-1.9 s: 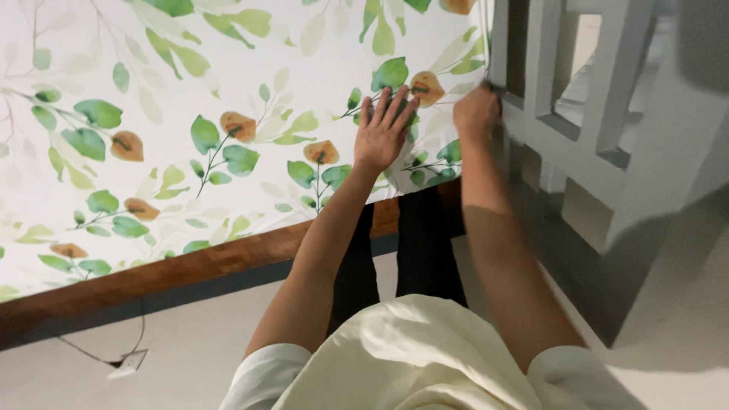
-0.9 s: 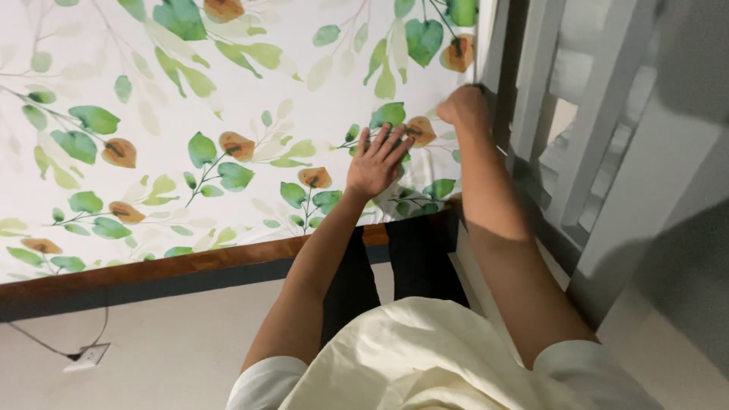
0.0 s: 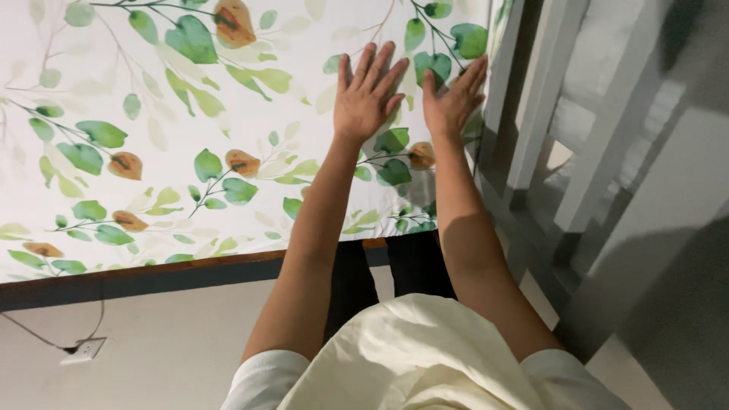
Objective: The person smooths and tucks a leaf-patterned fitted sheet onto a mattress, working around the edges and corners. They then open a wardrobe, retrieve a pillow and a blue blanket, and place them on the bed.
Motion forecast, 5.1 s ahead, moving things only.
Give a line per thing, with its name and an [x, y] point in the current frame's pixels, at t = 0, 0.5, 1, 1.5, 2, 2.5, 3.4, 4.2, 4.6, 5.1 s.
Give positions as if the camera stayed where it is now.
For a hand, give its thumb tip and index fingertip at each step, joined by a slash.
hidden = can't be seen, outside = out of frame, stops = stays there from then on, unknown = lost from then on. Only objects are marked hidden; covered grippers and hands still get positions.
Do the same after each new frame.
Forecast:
leaf-patterned fitted sheet: [237, 131] [233, 130] [231, 134] [234, 125] [241, 107] [238, 100] [231, 76] [219, 31] stops
left hand: [407, 96]/[404, 57] [405, 92]/[404, 56] [401, 94]/[403, 56] [400, 91]/[398, 57] [403, 87]/[403, 54] [401, 88]/[403, 55] outside outside outside outside
right hand: [427, 72]/[482, 57] [435, 61]/[491, 47] [441, 36]/[495, 44] [413, 66]/[461, 36] outside [452, 9]/outside outside outside outside outside

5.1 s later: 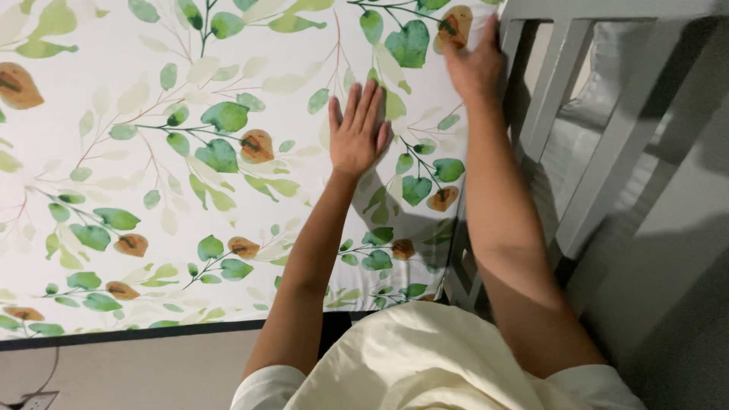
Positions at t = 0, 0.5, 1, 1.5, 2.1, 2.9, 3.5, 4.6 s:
leaf-patterned fitted sheet: [241, 159] [243, 158] [246, 151] [239, 144] [238, 141] [237, 137] [233, 132] [235, 123]
left hand: [388, 121]/[377, 87] [399, 82]/[390, 41] [393, 85]/[388, 45] [393, 82]/[388, 42] [388, 80]/[385, 41] [388, 81]/[385, 43] [388, 77]/[390, 37] [390, 77]/[393, 38]
right hand: [443, 40]/[495, 15] [449, 28]/[492, 20] [428, 48]/[471, 4] [455, 21]/outside outside outside outside outside

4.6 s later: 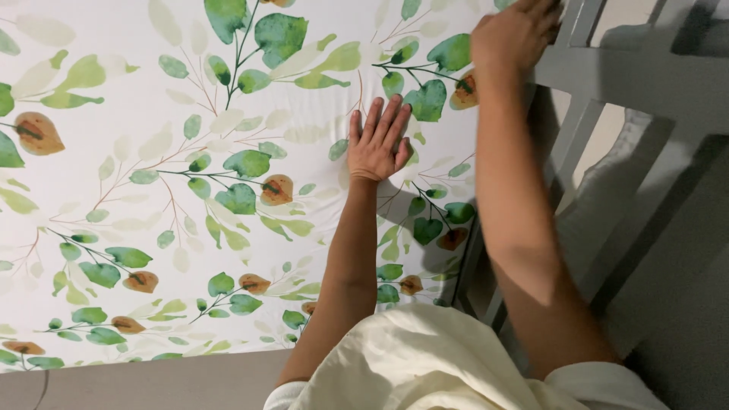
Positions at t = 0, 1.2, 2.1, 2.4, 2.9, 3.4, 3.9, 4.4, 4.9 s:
leaf-patterned fitted sheet: [253, 178] [261, 169] [270, 183] [269, 180] [264, 181] [271, 214] [273, 232] [269, 239] [267, 255]
left hand: [407, 137]/[412, 105] [409, 130]/[408, 98] [411, 135]/[410, 104] [413, 135]/[412, 103] [411, 136]/[411, 104] [408, 138]/[419, 112] [412, 198]/[409, 173] [423, 269]/[426, 247] [406, 335]/[420, 319]
right hand: [500, 10]/outside [489, 25]/[531, 2] [491, 66]/[508, 51] [493, 73]/[506, 62] [451, 122]/[500, 110] [460, 117]/[499, 106] [446, 220]/[475, 210] [440, 209]/[476, 199] [432, 240]/[449, 228]

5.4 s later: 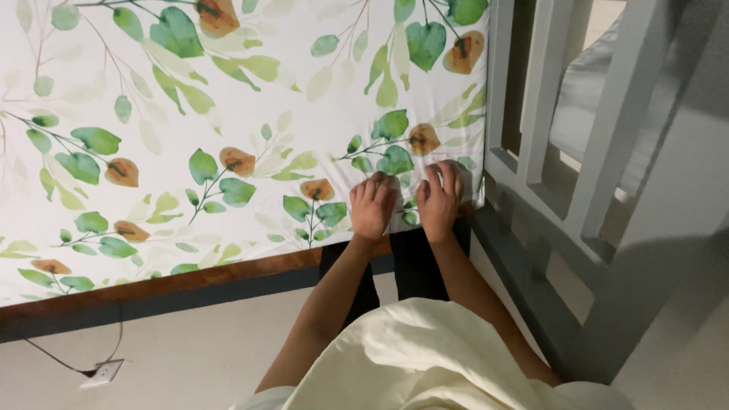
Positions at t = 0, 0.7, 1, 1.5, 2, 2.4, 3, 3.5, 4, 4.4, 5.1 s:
leaf-patterned fitted sheet: [237, 134] [221, 163] [218, 177] [243, 199] [262, 224] [270, 231] [275, 240] [280, 228] [279, 219] [280, 215] [275, 224]
left hand: [396, 191]/[391, 181] [371, 232]/[370, 227] [373, 230]/[370, 227] [371, 243]/[371, 239] [376, 248]/[377, 250] [386, 245]/[387, 241] [408, 251]/[407, 244] [417, 232]/[418, 224] [420, 245]/[423, 232] [413, 247]/[414, 223] [419, 247]/[423, 238]
right hand: [423, 182]/[424, 167] [380, 231]/[376, 217] [379, 232]/[381, 229] [392, 238]/[393, 238] [396, 244]/[400, 245] [411, 242]/[410, 240] [425, 245]/[420, 238] [433, 239]/[428, 232] [429, 235]/[429, 227] [432, 244]/[421, 221] [431, 246]/[424, 221]

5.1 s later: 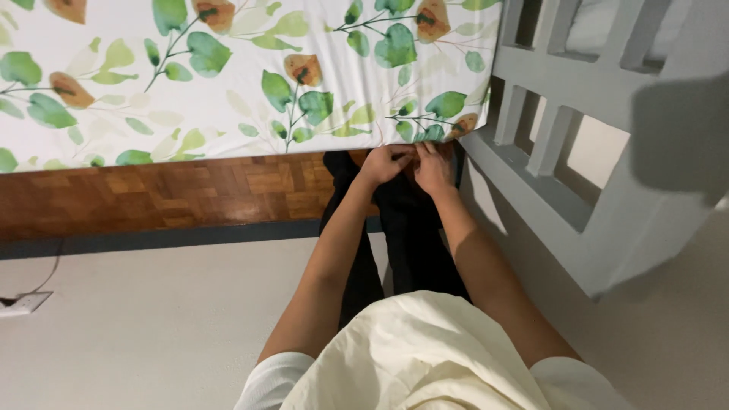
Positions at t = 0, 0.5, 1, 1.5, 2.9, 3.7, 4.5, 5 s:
leaf-patterned fitted sheet: [245, 77] [247, 84] [249, 86] [233, 92] outside stops
left hand: [409, 160]/[414, 153] [378, 169]/[375, 144] [387, 167]/[374, 141] [370, 173]/[371, 158] [292, 224]/[288, 213] [34, 361]/[30, 344] outside outside
right hand: [420, 168]/[417, 139] [408, 159]/[410, 147] [398, 160]/[409, 145] [378, 152]/[381, 157] [365, 230]/[365, 206] [120, 291]/[117, 264] outside outside

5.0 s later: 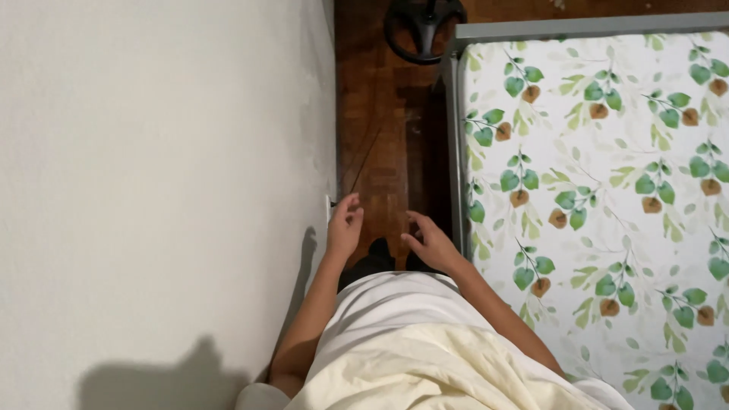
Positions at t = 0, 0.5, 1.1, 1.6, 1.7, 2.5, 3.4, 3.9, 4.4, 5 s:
left hand: [361, 210]/[357, 196] [323, 144]/[316, 136] [351, 5]/[347, 1] outside outside outside outside outside outside outside
right hand: [402, 237]/[409, 214] [376, 137]/[378, 119] outside outside outside outside outside outside outside outside

